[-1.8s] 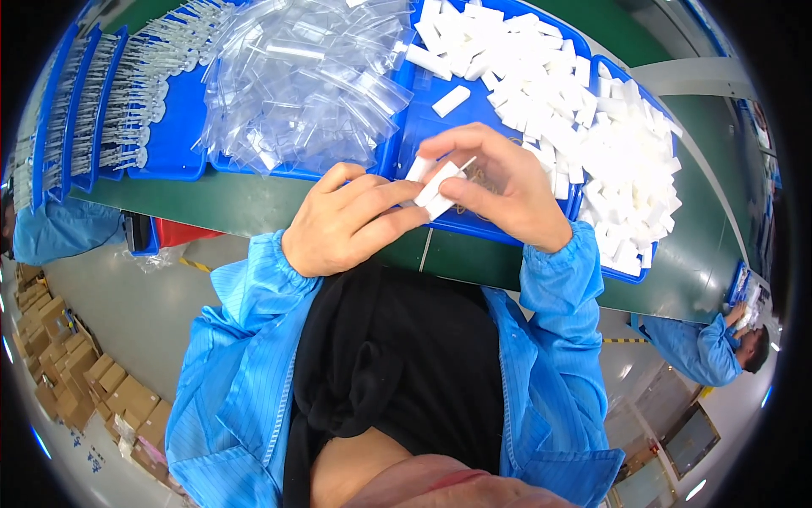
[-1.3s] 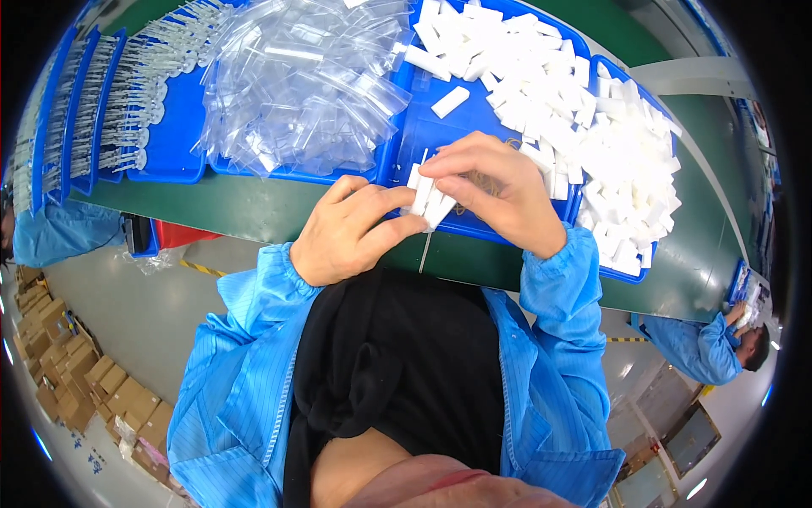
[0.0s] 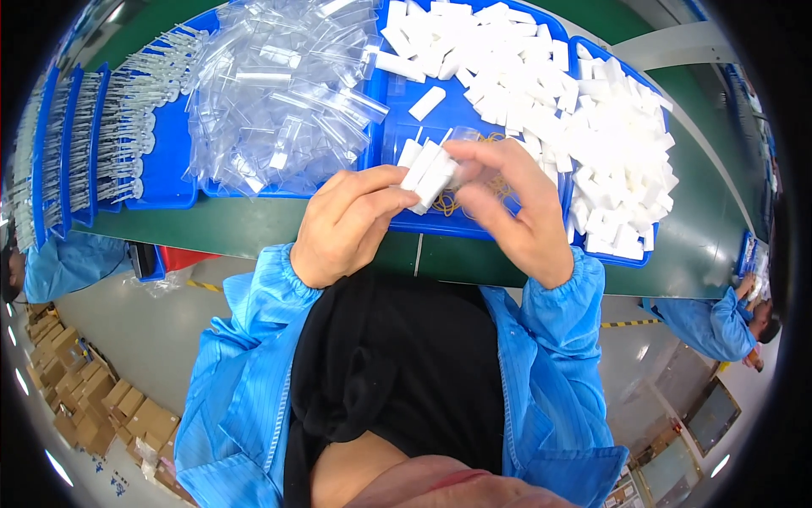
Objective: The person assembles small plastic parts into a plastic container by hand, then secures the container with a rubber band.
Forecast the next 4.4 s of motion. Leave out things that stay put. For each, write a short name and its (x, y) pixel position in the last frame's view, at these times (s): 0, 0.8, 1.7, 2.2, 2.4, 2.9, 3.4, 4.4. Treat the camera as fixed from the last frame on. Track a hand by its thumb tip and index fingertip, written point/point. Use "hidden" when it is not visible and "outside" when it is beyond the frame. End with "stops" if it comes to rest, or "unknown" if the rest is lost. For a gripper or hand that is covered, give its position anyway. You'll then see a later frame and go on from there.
white multi-piece plastic assembly with pins: (426, 174) (422, 183) (431, 191) (431, 190) (433, 193) (434, 208) (429, 202) (395, 182)
clear plastic sleeve: hidden hidden (482, 140) (476, 150) (467, 163) (466, 174) (446, 184) hidden
left hand: (393, 206)/(411, 192) (389, 205)/(406, 192) (394, 213)/(406, 205) (394, 208)/(405, 203) (395, 210)/(406, 204) (397, 226)/(412, 222) (407, 220)/(412, 210) (373, 212)/(371, 204)
right hand: (461, 187)/(456, 152) (475, 155)/(482, 116) (500, 118)/(486, 104) (470, 129)/(475, 126) (463, 138)/(478, 136) (448, 158)/(462, 148) (435, 174)/(441, 156) (428, 108)/(417, 98)

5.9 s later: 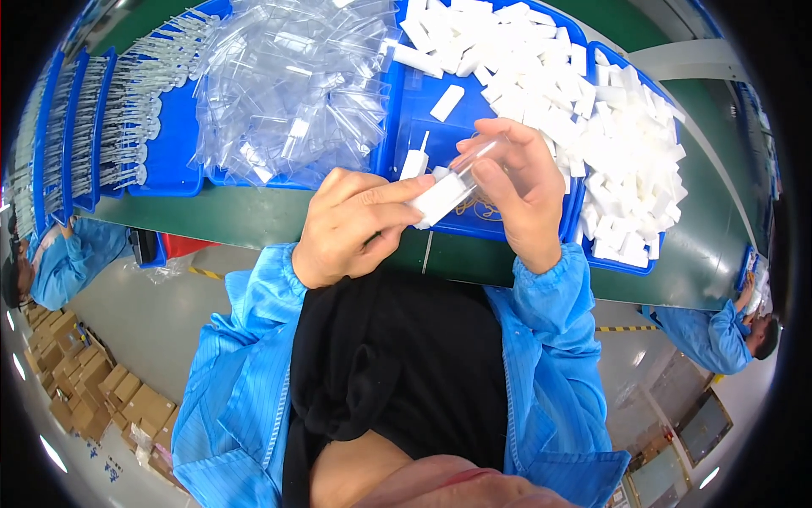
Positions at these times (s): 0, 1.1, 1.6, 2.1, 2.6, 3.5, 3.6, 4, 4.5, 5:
white multi-piece plastic assembly with pins: (434, 194) (437, 191) (432, 188) (432, 191) (430, 187) (426, 207) (421, 201) (399, 185) (400, 181) (430, 190)
clear plastic sleeve: (472, 164) (465, 189) (457, 188) (455, 194) (452, 194) hidden hidden hidden hidden hidden
clear plastic sleeve: hidden hidden hidden hidden hidden hidden hidden (420, 105) (457, 113) (491, 131)
left hand: (400, 217)/(411, 210) (403, 209)/(418, 192) (396, 217)/(417, 204) (401, 207)/(407, 198) (402, 211)/(404, 192) (400, 231)/(409, 224) (394, 226)/(400, 218) (376, 216)/(375, 204) (369, 217)/(380, 203) (390, 232)/(412, 215)
right hand: (473, 163)/(481, 123) (444, 202)/(453, 168) (442, 194)/(450, 165) (441, 200)/(446, 175) (456, 194)/(454, 163) (461, 197)/(444, 174) (451, 167)/(434, 149) (458, 123)/(438, 98) (450, 125)/(444, 83) (506, 128)/(492, 87)

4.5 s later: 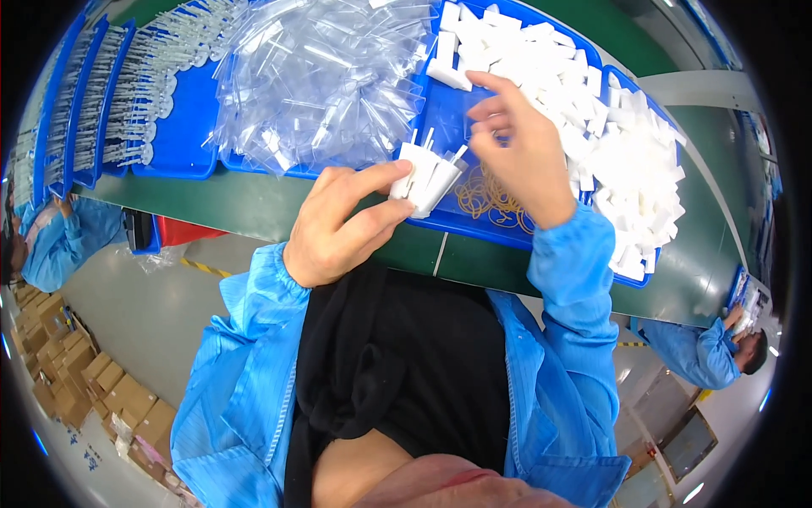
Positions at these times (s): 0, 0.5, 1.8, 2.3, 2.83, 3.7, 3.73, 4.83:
white multi-piece plastic assembly with pins: (425, 180) (455, 191) (457, 193) (468, 198) (463, 203) (466, 204) (465, 204) (474, 190)
clear plastic sleeve: (483, 119) (520, 140) (534, 157) (514, 170) (504, 183) (487, 198) (485, 196) hidden
left hand: (389, 213)/(407, 200) (412, 230)/(437, 213) (424, 221)/(447, 209) (433, 219)/(467, 193) (423, 219)/(470, 197) (433, 220)/(456, 201) (433, 219)/(454, 202) (441, 214)/(445, 187)
right hand: (475, 131)/(473, 90) (533, 139)/(521, 98) (551, 139)/(536, 116) (531, 157)/(528, 134) (515, 174)/(521, 148) (490, 189)/(502, 165) (489, 187)/(501, 163) (496, 209)/(513, 178)

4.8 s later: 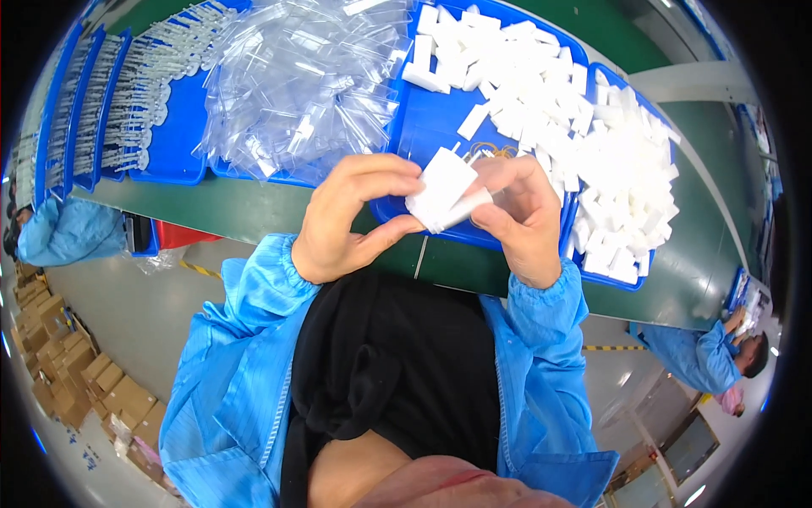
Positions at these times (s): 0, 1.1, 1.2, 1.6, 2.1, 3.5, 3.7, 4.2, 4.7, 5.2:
white multi-piece plastic assembly with pins: (445, 192) (405, 202) (401, 199) (395, 196) (437, 193) (442, 197) (443, 203) (429, 209) (384, 188) (383, 174)
clear plastic sleeve: hidden hidden hidden (405, 100) (475, 152) (463, 197) hidden hidden hidden hidden
tangle of tan rubber bands: (481, 198) (481, 198) (481, 198) (481, 198) (481, 198) (481, 198) (481, 198) (481, 198) (467, 182) (487, 189)
left hand: (415, 216)/(414, 189) (379, 239)/(386, 229) (378, 237)/(384, 227) (380, 230)/(386, 215) (402, 223)/(429, 208) (415, 217)/(417, 184) (437, 239)/(435, 144) (450, 235)/(466, 207) (433, 231)/(416, 195) (437, 205)/(419, 176)
right hand: (469, 210)/(486, 179) (430, 160)/(425, 129) (429, 139)/(423, 106) (423, 98)/(414, 47) (489, 155)/(481, 111) (452, 200)/(461, 173) (462, 203)/(471, 168) (436, 242)/(443, 179) (481, 188)/(482, 173) (518, 182)/(523, 174)

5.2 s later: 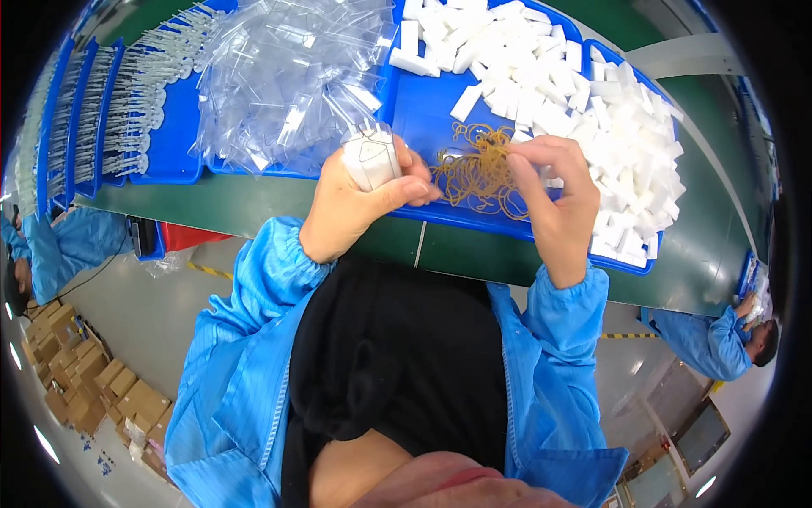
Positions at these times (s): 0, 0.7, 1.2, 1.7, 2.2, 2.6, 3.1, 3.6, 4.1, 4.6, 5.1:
white multi-piece plastic assembly with pins: (372, 160) (446, 189) (305, 140) (330, 141) (316, 132) (318, 131) (345, 137) (386, 139) (427, 167) (333, 115) (423, 173)
tan rubber band: hidden hidden hidden (438, 145) (422, 144) (429, 150) (440, 159) (453, 171) (468, 178) (348, 124) (425, 188)
tangle of tan rubber bands: (482, 171) (436, 187) stops
left hand: (429, 188)/(409, 160) (465, 227)/(472, 203) (388, 177)/(351, 155) (402, 159)/(383, 145) (352, 121)/(371, 121) (363, 136)/(376, 129) (405, 155)/(394, 121) (445, 166)/(429, 141) (465, 226)/(459, 199) (408, 133)/(390, 106) (437, 185)/(422, 72)
right hand: (513, 161)/(517, 153) (451, 195)/(460, 111) (448, 145)/(444, 129) (446, 129)/(451, 123) (425, 143)/(437, 135) (444, 142)/(451, 133) (440, 148)/(445, 145) (479, 167)/(482, 165) (463, 166)/(508, 88) (665, 204)/(616, 150) (409, 245)/(461, 100)

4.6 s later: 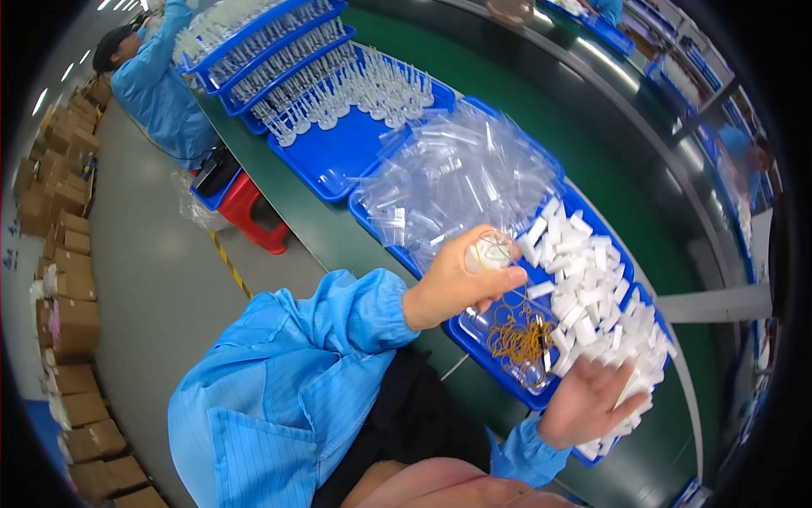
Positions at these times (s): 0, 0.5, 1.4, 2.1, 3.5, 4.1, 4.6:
white multi-piece plastic assembly with pins: (488, 255) (502, 321) (491, 329) (486, 302) (500, 339) (506, 315) (520, 338)
tan rubber band: (486, 264) (503, 330) (501, 344) (484, 324) (492, 339) (496, 325) (471, 286)
left hand: (524, 296)/(520, 273) (501, 333)/(542, 262) (489, 354)/(528, 288) (489, 342)/(516, 306) (507, 370)/(528, 319) (514, 346)/(519, 318) (500, 362)/(538, 312)
right hand: (633, 395)/(618, 355) (475, 359)/(555, 292) (542, 386)/(639, 313) (543, 373)/(533, 369) (538, 362)/(533, 372) (551, 336)/(561, 320) (547, 329)/(543, 308)

